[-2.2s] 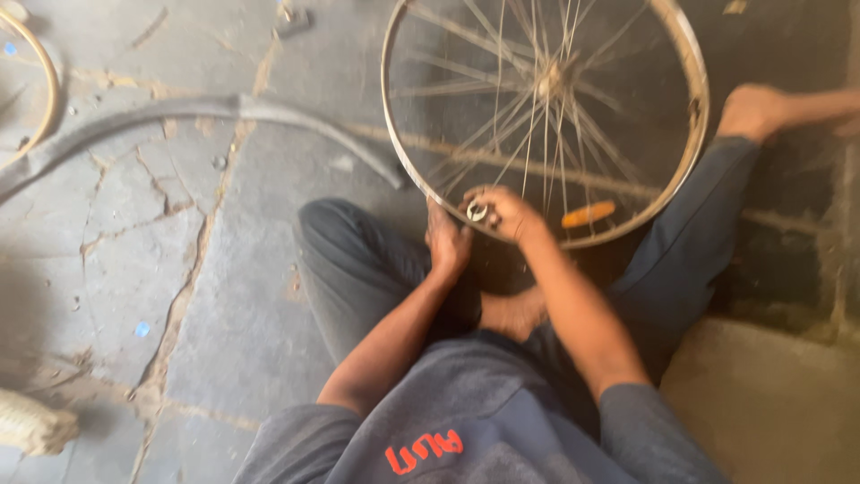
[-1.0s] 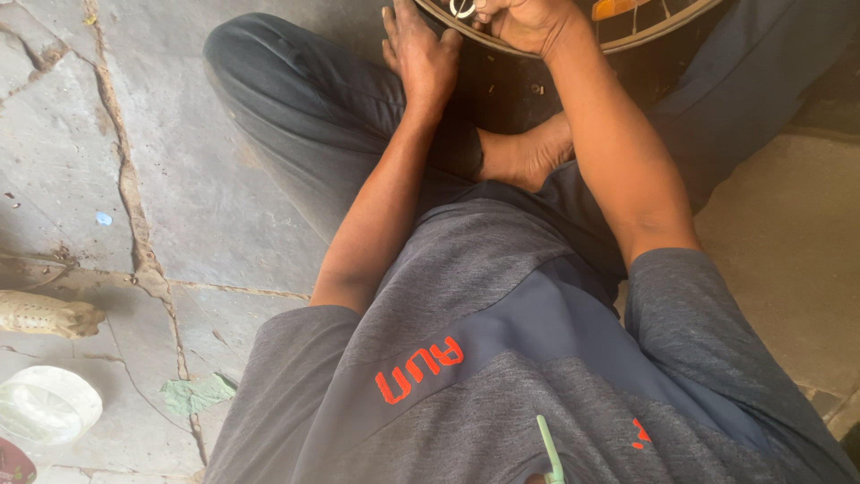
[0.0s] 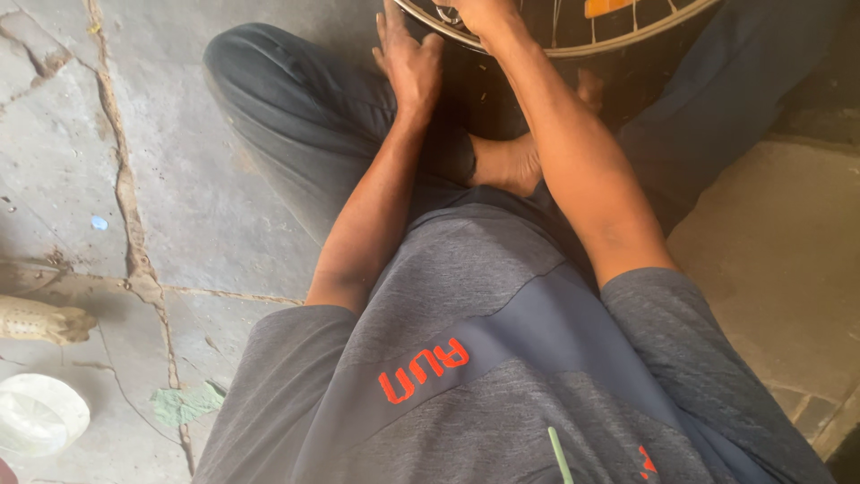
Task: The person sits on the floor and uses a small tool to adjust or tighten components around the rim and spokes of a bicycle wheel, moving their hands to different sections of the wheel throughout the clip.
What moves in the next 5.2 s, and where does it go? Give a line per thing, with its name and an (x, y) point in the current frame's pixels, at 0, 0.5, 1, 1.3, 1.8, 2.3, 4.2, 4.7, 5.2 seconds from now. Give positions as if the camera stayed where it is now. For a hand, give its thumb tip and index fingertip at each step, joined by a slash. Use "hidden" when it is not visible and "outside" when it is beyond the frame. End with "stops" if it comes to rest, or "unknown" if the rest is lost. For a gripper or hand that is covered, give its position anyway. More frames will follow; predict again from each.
bicycle wheel with orange reflector: (558, 20) outside outside outside outside outside (558, 12) (543, 16) (545, 6)
small round metal spoke wrench: (447, 13) (448, 7) (454, 3) (450, 5) (434, 8) outside (605, 6) (577, 40) (575, 15)
left hand: (434, 37)/outside (441, 7)/outside (454, 4)/outside outside outside outside outside outside outside
right hand: outside/(449, 4) outside outside outside outside outside outside (580, 12)/(584, 12) outside/(576, 1)

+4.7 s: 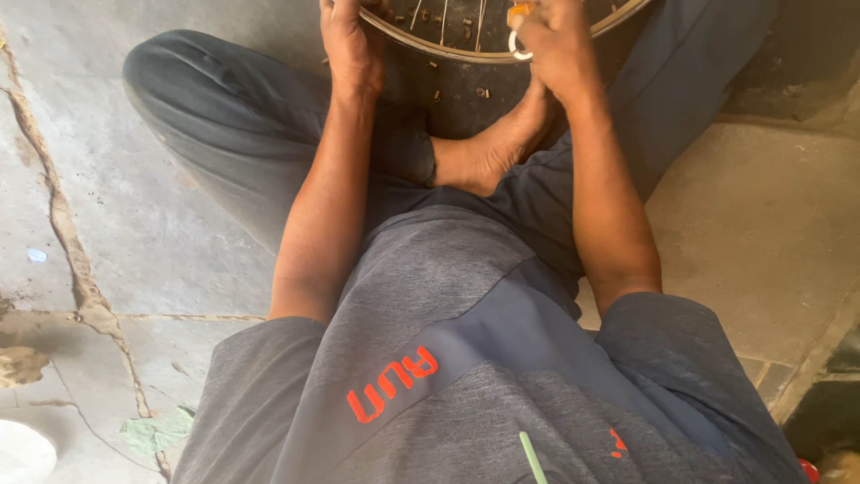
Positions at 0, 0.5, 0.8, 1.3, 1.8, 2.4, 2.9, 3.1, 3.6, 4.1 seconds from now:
bicycle wheel with orange reflector: (484, 21) (484, 12) (474, 5) (484, 10) (482, 15) outside outside outside outside outside
small round metal spoke wrench: (520, 44) (514, 20) (484, 49) (532, 14) (525, 19) (504, 28) (503, 11) (511, 6) (504, 8) (517, 12)
right hand: (520, 16)/(524, 15) outside/(513, 6) (475, 18)/outside outside (518, 12)/(516, 1) (497, 12)/(508, 7) outside/(507, 18) outside/(512, 17) (502, 5)/outside (517, 7)/outside

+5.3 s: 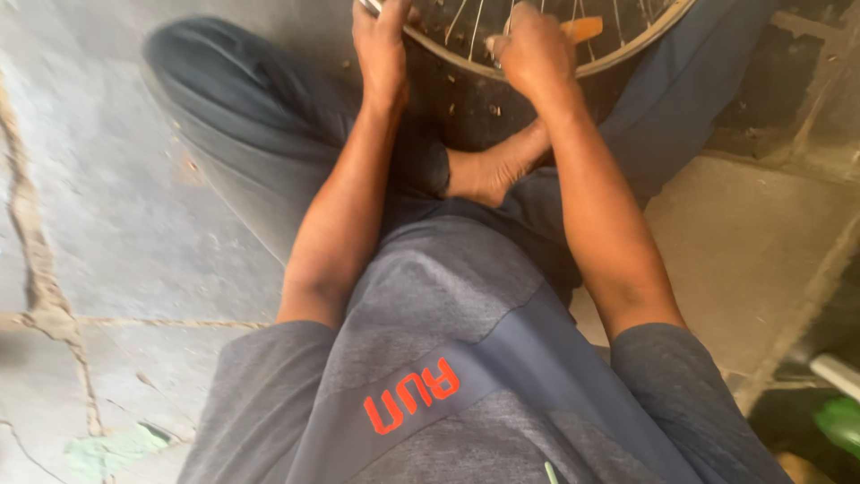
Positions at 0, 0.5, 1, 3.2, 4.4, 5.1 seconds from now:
bicycle wheel with orange reflector: (524, 20) (525, 32) (530, 42) (517, 37) outside outside
small round metal spoke wrench: (497, 48) (507, 44) (506, 52) (507, 40) (465, 43) (460, 45)
left hand: outside (399, 4)/(400, 13) (393, 10)/(392, 20) unknown
right hand: (498, 40)/(521, 22) (504, 41)/(522, 45) (512, 47)/(512, 37) (506, 45)/(508, 34) (469, 29)/(469, 18) (462, 41)/(452, 25)

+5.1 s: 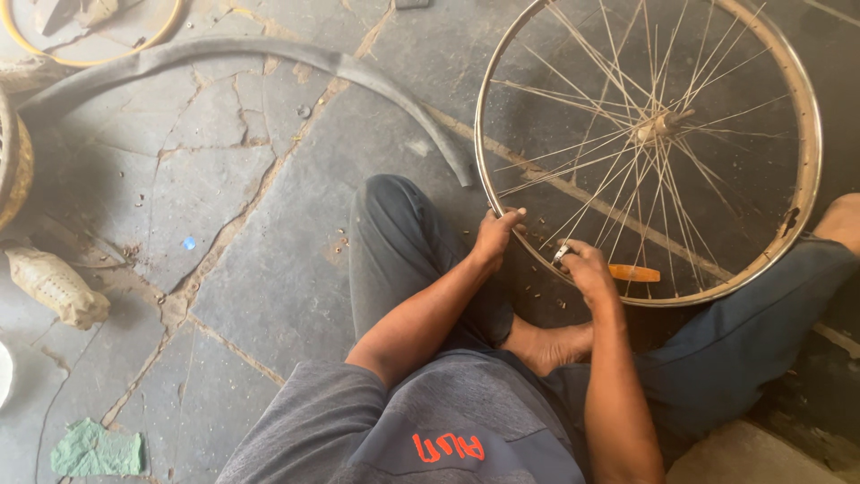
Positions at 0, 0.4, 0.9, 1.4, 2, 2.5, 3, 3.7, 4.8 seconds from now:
bicycle wheel with orange reflector: (652, 132) (657, 131) (661, 131) (662, 141) (663, 139) (664, 139) (668, 140) (659, 189) (620, 232)
small round metal spoke wrench: (562, 255) (562, 255) (561, 249) (557, 259) (559, 255) (562, 254) (568, 261) (597, 257) (595, 252)
left hand: (521, 211)/(515, 212) (522, 212)/(517, 212) (521, 209)/(516, 211) (519, 210)/(512, 211) (518, 208)/(513, 210) (516, 206)/(489, 191) (579, 245)/(574, 218) (551, 224)/(555, 210) (573, 241)/(584, 230)
right hand: (564, 252)/(561, 243) (563, 244)/(556, 245) (553, 243)/(566, 250) (555, 247)/(563, 251) (557, 247)/(562, 251) (551, 252)/(563, 248) (552, 258)/(563, 247) (593, 252)/(602, 238) (597, 249)/(614, 243)

